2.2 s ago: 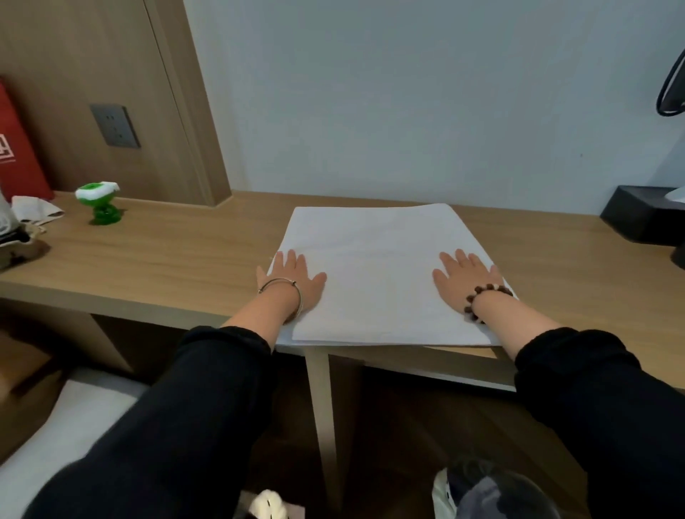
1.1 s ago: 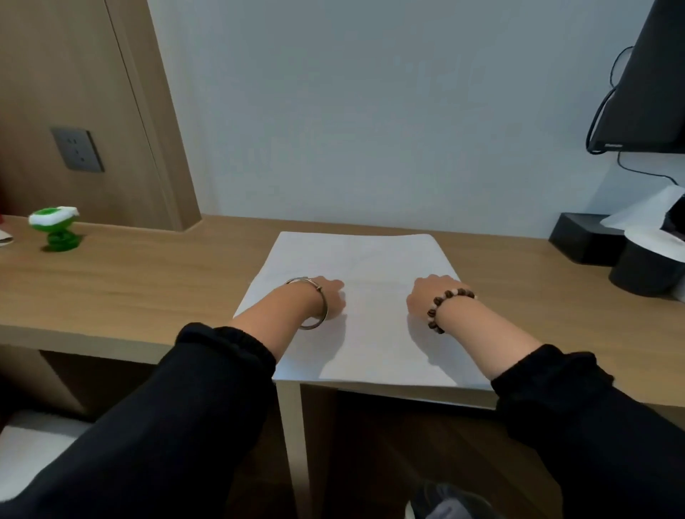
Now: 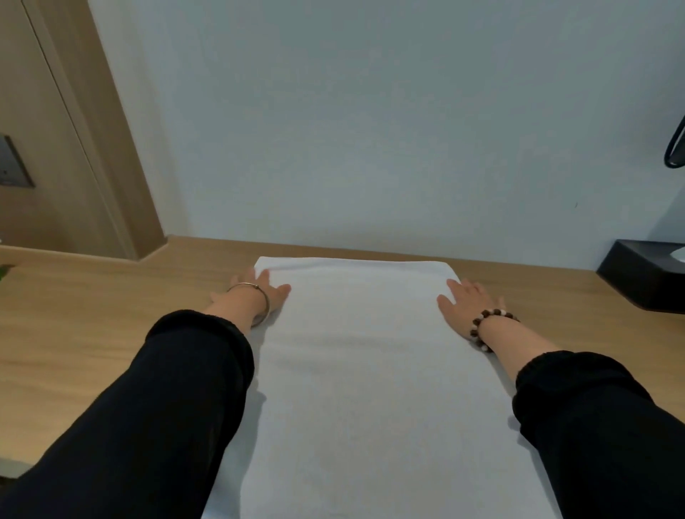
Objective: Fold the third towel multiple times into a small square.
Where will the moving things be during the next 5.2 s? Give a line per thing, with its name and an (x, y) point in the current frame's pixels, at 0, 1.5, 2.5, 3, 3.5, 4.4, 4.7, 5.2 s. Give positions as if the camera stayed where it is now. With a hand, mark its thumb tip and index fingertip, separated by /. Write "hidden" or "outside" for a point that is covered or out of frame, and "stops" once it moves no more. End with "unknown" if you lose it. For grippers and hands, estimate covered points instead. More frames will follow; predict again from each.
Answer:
white towel: (375, 380) (363, 311) (367, 345) stops
left hand: (285, 285)/(263, 269) (221, 253)/(231, 247) (303, 356)/(306, 353) (296, 351)/(301, 351) (305, 363)/(294, 364) (307, 357)/(303, 364) stops
right hand: (441, 296)/(450, 279) (495, 237)/(492, 240) (405, 356)/(422, 385) (401, 352)/(407, 369) (402, 353)/(402, 362) (497, 348)/(491, 354) (516, 362)/(506, 377) (519, 340)/(529, 375)

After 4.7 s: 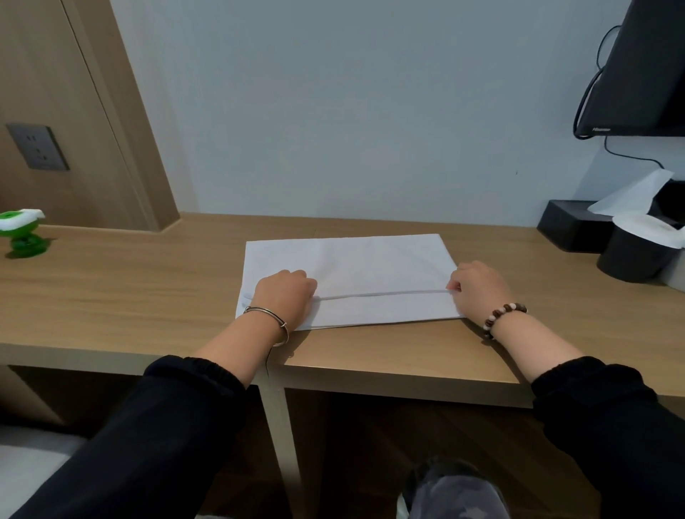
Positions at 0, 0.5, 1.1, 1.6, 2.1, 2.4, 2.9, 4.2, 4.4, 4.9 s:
left hand: (309, 284)/(304, 291) (311, 285)/(305, 293) (308, 286)/(305, 294) (230, 290)/(230, 291) (261, 293)/(263, 295) (252, 290)/(250, 300) (303, 292)/(301, 290) (255, 316)/(276, 308) (268, 328)/(282, 324) (286, 306)/(297, 304)
right hand: (460, 285)/(453, 296) (464, 271)/(470, 293) (368, 263)/(371, 238) (351, 280)/(352, 263) (351, 281)/(352, 264) (351, 280)/(353, 263) (351, 281)/(353, 263) (436, 288)/(408, 267) (435, 306)/(407, 289) (434, 295)/(400, 279)

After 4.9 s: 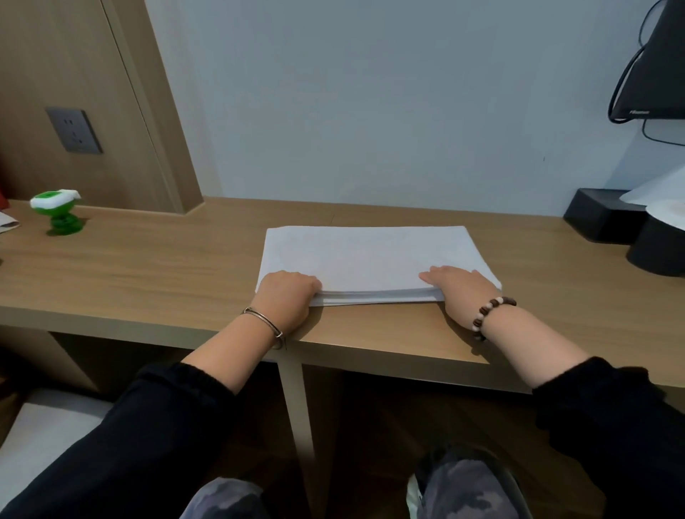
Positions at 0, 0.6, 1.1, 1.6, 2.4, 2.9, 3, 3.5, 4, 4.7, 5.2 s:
white towel: (372, 262) (375, 263) (365, 264) (348, 265) (348, 262) (333, 265) (329, 266) (330, 267) (341, 277) (362, 278) (397, 282)
left hand: (305, 286)/(315, 285) (312, 294)/(318, 293) (298, 286)/(306, 283) (319, 288)/(326, 285) (327, 286)/(339, 275) (370, 273)/(371, 258) (375, 281)/(375, 263) (375, 283)/(375, 261) (328, 284)/(326, 265) (306, 296)/(302, 273) (332, 315)/(346, 294)
right hand: (452, 281)/(417, 265) (461, 275)/(428, 260) (469, 292)/(436, 271) (467, 302)/(432, 282) (462, 291)/(422, 277) (425, 300)/(403, 291) (427, 305)/(403, 294) (430, 312)/(419, 309) (439, 290)/(452, 307) (372, 280)/(378, 261) (359, 272)/(364, 254)

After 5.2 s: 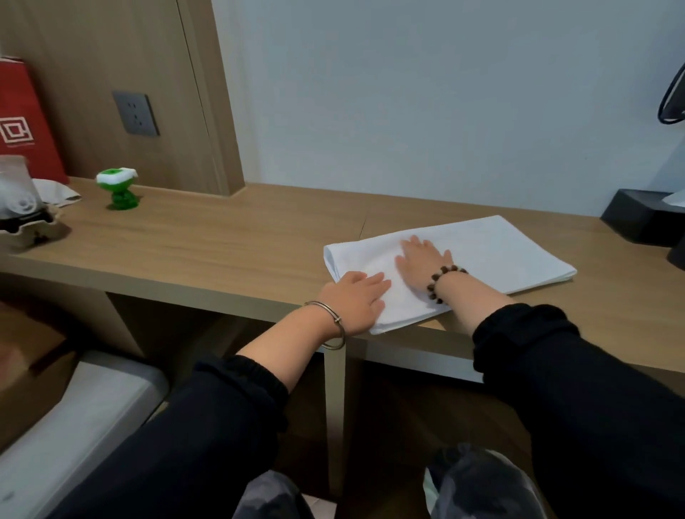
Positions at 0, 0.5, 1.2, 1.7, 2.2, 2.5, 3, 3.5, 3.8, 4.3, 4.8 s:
white towel: (439, 268) (439, 268) (440, 266) (429, 264) (427, 263) (423, 259) (424, 259) (433, 269) (431, 265) (380, 272) (385, 256)
left hand: (378, 294)/(390, 276) (330, 266)/(334, 253) (317, 256)/(328, 265) (304, 252)/(323, 260) (304, 250)/(318, 252) (297, 255)/(314, 253) (309, 254)/(313, 245) (342, 255)/(344, 245) (335, 260)/(341, 246) (358, 258)/(350, 268) (359, 255)/(350, 235)
right hand: (401, 257)/(404, 241) (394, 266)/(392, 246) (395, 266)/(392, 247) (389, 264)/(383, 254) (374, 267)/(369, 249) (361, 285)/(357, 261) (377, 272)/(373, 254) (374, 256)/(381, 249) (428, 254)/(431, 239) (407, 248)/(402, 260) (426, 268)/(413, 266)

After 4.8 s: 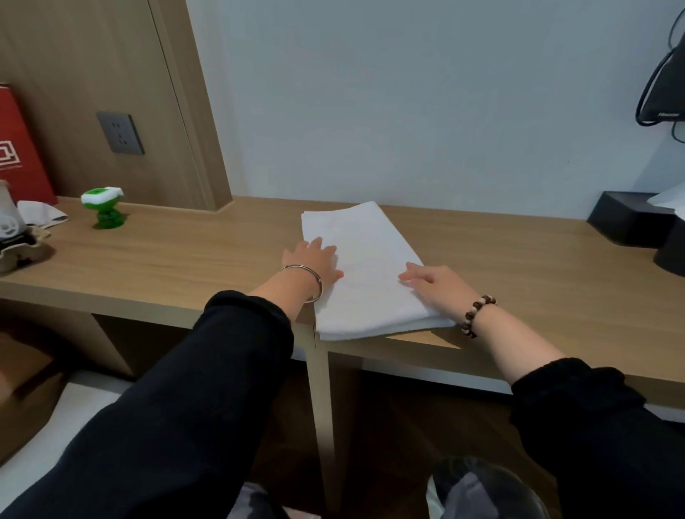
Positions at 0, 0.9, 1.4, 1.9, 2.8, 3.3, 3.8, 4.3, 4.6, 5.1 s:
white towel: (366, 268) (370, 268) (371, 265) (375, 266) (374, 266) (440, 272) (437, 268) (427, 267) (423, 266) (413, 269)
left hand: (341, 267)/(333, 247) (364, 319)/(385, 288) (376, 287)/(354, 306) (404, 301)/(394, 281) (399, 309)/(393, 280) (353, 273)/(356, 259) (366, 319)/(374, 310) (357, 278)/(344, 293) (380, 284)/(383, 265) (386, 312)/(375, 277)
right hand: (407, 279)/(394, 276) (457, 304)/(451, 300) (438, 315)/(461, 327) (462, 316)/(461, 321) (442, 292)/(419, 281) (414, 308)/(402, 302) (408, 313)/(390, 298) (461, 285)/(455, 290) (457, 279)/(464, 280) (429, 303)/(429, 277)

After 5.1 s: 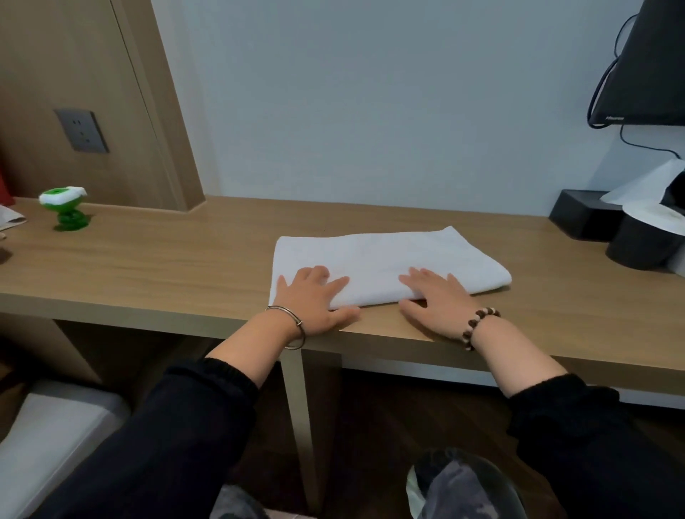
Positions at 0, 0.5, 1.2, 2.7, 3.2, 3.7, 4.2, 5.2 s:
white towel: (383, 265) (385, 287) (339, 239) (348, 270) stops
left hand: (357, 308)/(347, 274) (281, 298)/(290, 290) (194, 181)/(186, 201) (340, 298)/(338, 295) (339, 297)/(338, 296) (334, 285)/(333, 290) (331, 299)/(328, 305) (351, 273)/(334, 293)
right hand: (399, 298)/(400, 273) (383, 310)/(389, 306) (457, 163)/(466, 182) (381, 295)/(383, 296) (388, 291)/(389, 301) (391, 292)/(386, 301) (428, 285)/(411, 287) (444, 304)/(431, 309)

